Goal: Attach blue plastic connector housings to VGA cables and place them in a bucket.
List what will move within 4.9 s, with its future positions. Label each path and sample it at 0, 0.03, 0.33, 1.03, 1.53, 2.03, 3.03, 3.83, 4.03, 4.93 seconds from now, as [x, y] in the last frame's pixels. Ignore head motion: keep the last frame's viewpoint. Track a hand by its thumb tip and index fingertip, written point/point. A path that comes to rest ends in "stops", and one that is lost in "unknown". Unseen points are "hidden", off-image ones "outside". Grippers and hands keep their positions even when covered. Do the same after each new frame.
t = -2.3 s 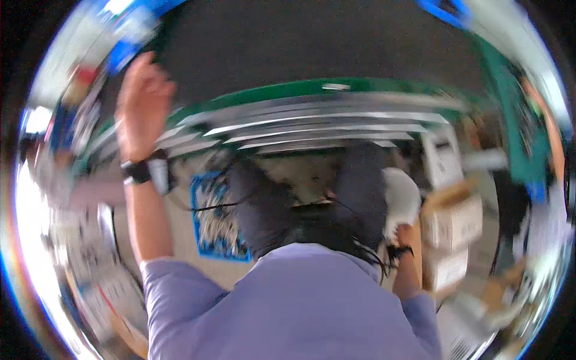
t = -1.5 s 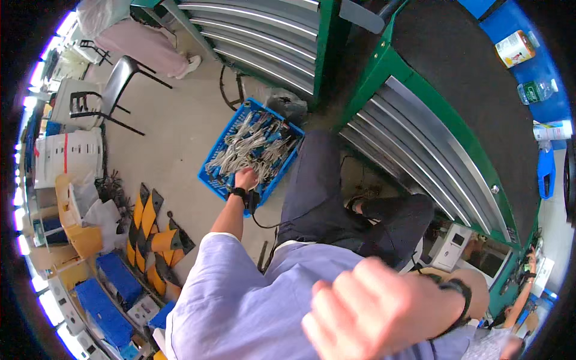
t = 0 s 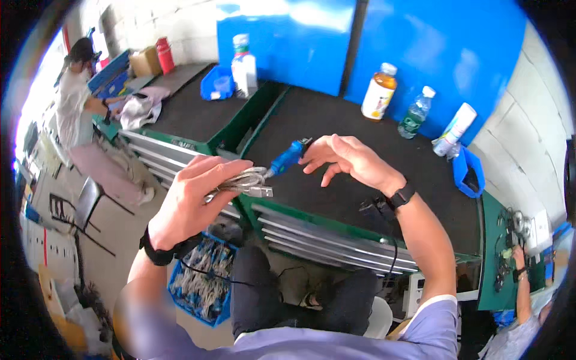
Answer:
coiled silver cable with blue connector: [252, 178] [260, 171] [335, 122] [353, 108] [360, 114] [367, 115] [372, 112] [375, 114] [377, 115] [370, 113]
small black adapter with green terminal: [306, 142] [314, 137] [386, 125] [375, 154] [378, 165] stops
left hand: [226, 196]/[239, 165] [236, 187]/[254, 155] [316, 122]/[339, 113] [345, 95]/[356, 93] [355, 106]/[363, 97] [362, 108]/[369, 102] [370, 115]/[376, 101] [372, 115]/[379, 102] [372, 116]/[380, 102] [367, 114]/[372, 101]
right hand: [331, 138]/[307, 153] [341, 132]/[315, 147] [396, 109]/[381, 115] [370, 133]/[369, 130] [368, 135]/[367, 138] [379, 119]/[382, 113] [384, 113]/[381, 110] [384, 109]/[384, 111] [386, 109]/[386, 110] [381, 110]/[383, 110]

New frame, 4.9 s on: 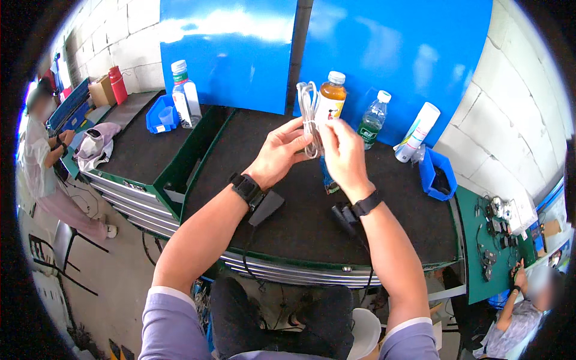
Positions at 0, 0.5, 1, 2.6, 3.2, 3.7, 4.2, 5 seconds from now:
coiled silver cable with blue connector: [312, 133] [295, 121] [281, 122] stops
small black adapter with green terminal: [332, 187] [336, 154] [331, 146] [331, 147] [330, 144] [335, 138] [345, 126] [341, 131]
left hand: [309, 135]/[315, 119] [287, 116]/[300, 113] [306, 130]/[307, 118] [311, 133]/[314, 121] [308, 126]/[313, 120] [291, 118]/[298, 116] [293, 119]/[301, 118] [296, 120]/[302, 121]
right hand: [324, 128]/[326, 128] [325, 162]/[327, 144] [321, 153]/[330, 135] [319, 155]/[327, 136] [321, 151]/[327, 144] [326, 147]/[331, 128] [346, 131]/[343, 119] [349, 132]/[339, 118]

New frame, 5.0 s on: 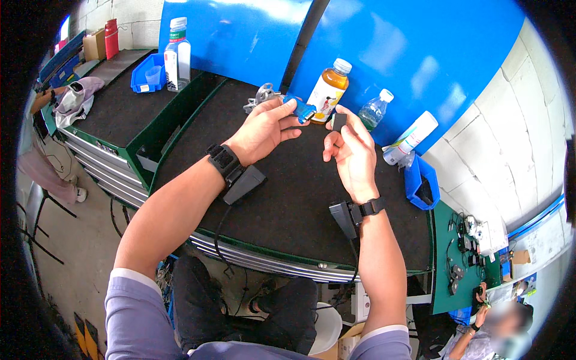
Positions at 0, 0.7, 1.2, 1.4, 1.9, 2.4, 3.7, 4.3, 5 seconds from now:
coiled silver cable with blue connector: [281, 97] [281, 99] [282, 99] [282, 100] [285, 104] [289, 107] [281, 105] [278, 106] [283, 107]
small black adapter with green terminal: [338, 121] [338, 123] [334, 122] [327, 125] [322, 128] [321, 132] [331, 126] [327, 120] [334, 127]
left hand: [293, 101]/[299, 103] [294, 101]/[301, 104] [295, 103]/[301, 104] [298, 108]/[300, 107] [311, 126]/[307, 113] [316, 134]/[310, 118] [311, 122]/[306, 117] [293, 104]/[298, 110] [291, 108]/[300, 112]
right hand: [347, 124]/[338, 108] [350, 124]/[337, 111] [345, 123]/[334, 109] [331, 128]/[321, 116] [328, 128]/[324, 116] [326, 129]/[320, 124] [345, 123]/[332, 112] [335, 125]/[328, 115] [326, 132]/[331, 120]

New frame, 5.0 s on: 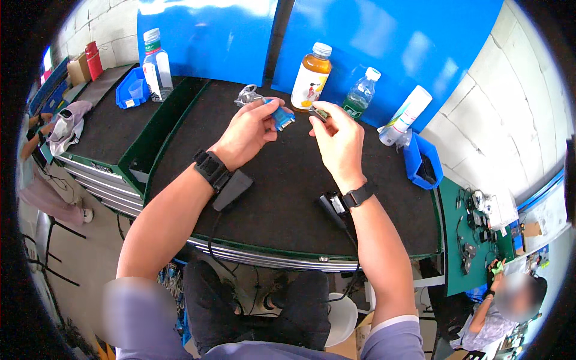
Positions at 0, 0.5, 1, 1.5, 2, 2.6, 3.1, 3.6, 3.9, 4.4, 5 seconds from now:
coiled silver cable with blue connector: [265, 101] [263, 99] [261, 97] [261, 96] [259, 93] [259, 96] [263, 96] [264, 93] [262, 93] [265, 93] [427, 155]
small black adapter with green terminal: [320, 113] [315, 114] [304, 117] [303, 117] [303, 117] [304, 120] [299, 120] [304, 125] [303, 125] [308, 118] [412, 225]
left hand: [273, 101]/[283, 103] [272, 98]/[282, 99] [269, 95]/[280, 96] [273, 97]/[281, 94] [275, 97]/[281, 93] [279, 102]/[284, 97] [276, 100]/[283, 96] [283, 104]/[289, 95] [283, 103]/[290, 94] [288, 105]/[296, 101] [289, 131]/[298, 124]
right hand: [312, 120]/[316, 106] [313, 118]/[319, 102] [303, 125]/[306, 106] [302, 126]/[308, 108] [302, 127]/[309, 111] [301, 128]/[309, 115] [295, 132]/[306, 115] [304, 124]/[303, 137] [303, 123]/[302, 136] [311, 116]/[311, 130] [421, 224]/[410, 228]

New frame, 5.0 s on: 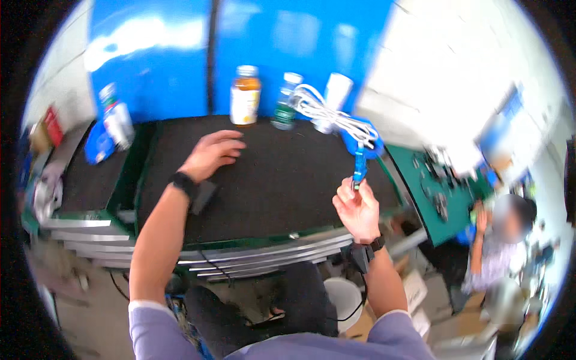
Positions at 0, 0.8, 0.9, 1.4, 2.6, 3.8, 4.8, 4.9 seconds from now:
coiled silver cable with blue connector: [349, 125] [342, 318] [335, 316] [331, 308] hidden hidden hidden hidden
small black adapter with green terminal: [357, 184] [351, 328] [344, 325] [339, 322] hidden hidden hidden hidden
coiled silver cable with blue connector: hidden hidden hidden hidden hidden [169, 317] [225, 110] [238, 95]
left hand: [236, 143]/[242, 136] [183, 121]/[189, 115] [178, 119]/[185, 114] [176, 119]/[182, 114] [172, 349]/[176, 350] [180, 334]/[177, 333] [210, 201]/[202, 187] [224, 186]/[218, 170]
right hand: [365, 181]/[356, 188] [351, 324]/[348, 332] [345, 324]/[342, 331] [341, 323]/[344, 327] [341, 282]/[340, 284] [319, 278]/[318, 278] [218, 121]/[205, 125] [230, 109]/[220, 110]

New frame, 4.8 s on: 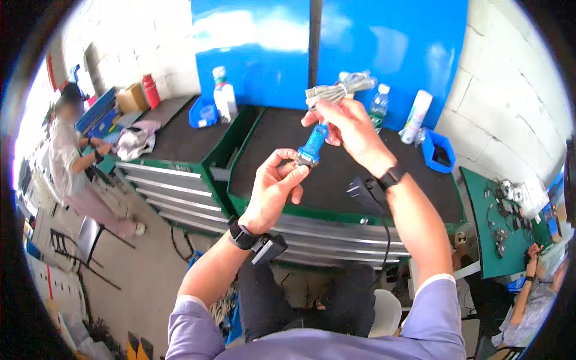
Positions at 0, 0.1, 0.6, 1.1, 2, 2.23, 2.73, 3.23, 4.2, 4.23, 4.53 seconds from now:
coiled silver cable with blue connector: [326, 101] [337, 93] [341, 122] [325, 126] [322, 121] [318, 124] [316, 126] [302, 118] stops
left hand: [302, 167]/[298, 156] [316, 159]/[313, 147] [329, 114]/[340, 115] [318, 123]/[321, 115] [319, 121]/[319, 115] [318, 119]/[314, 117] [327, 131]/[325, 118] [314, 118]/[309, 111] [319, 121]/[320, 115] [319, 121]/[320, 115] unknown
right hand: [321, 107]/[310, 110] [330, 101]/[322, 101] [342, 127]/[335, 127] [337, 140]/[332, 143] [339, 135]/[335, 136] [340, 130]/[338, 136] [343, 123]/[337, 133] [340, 133]/[339, 119] stops

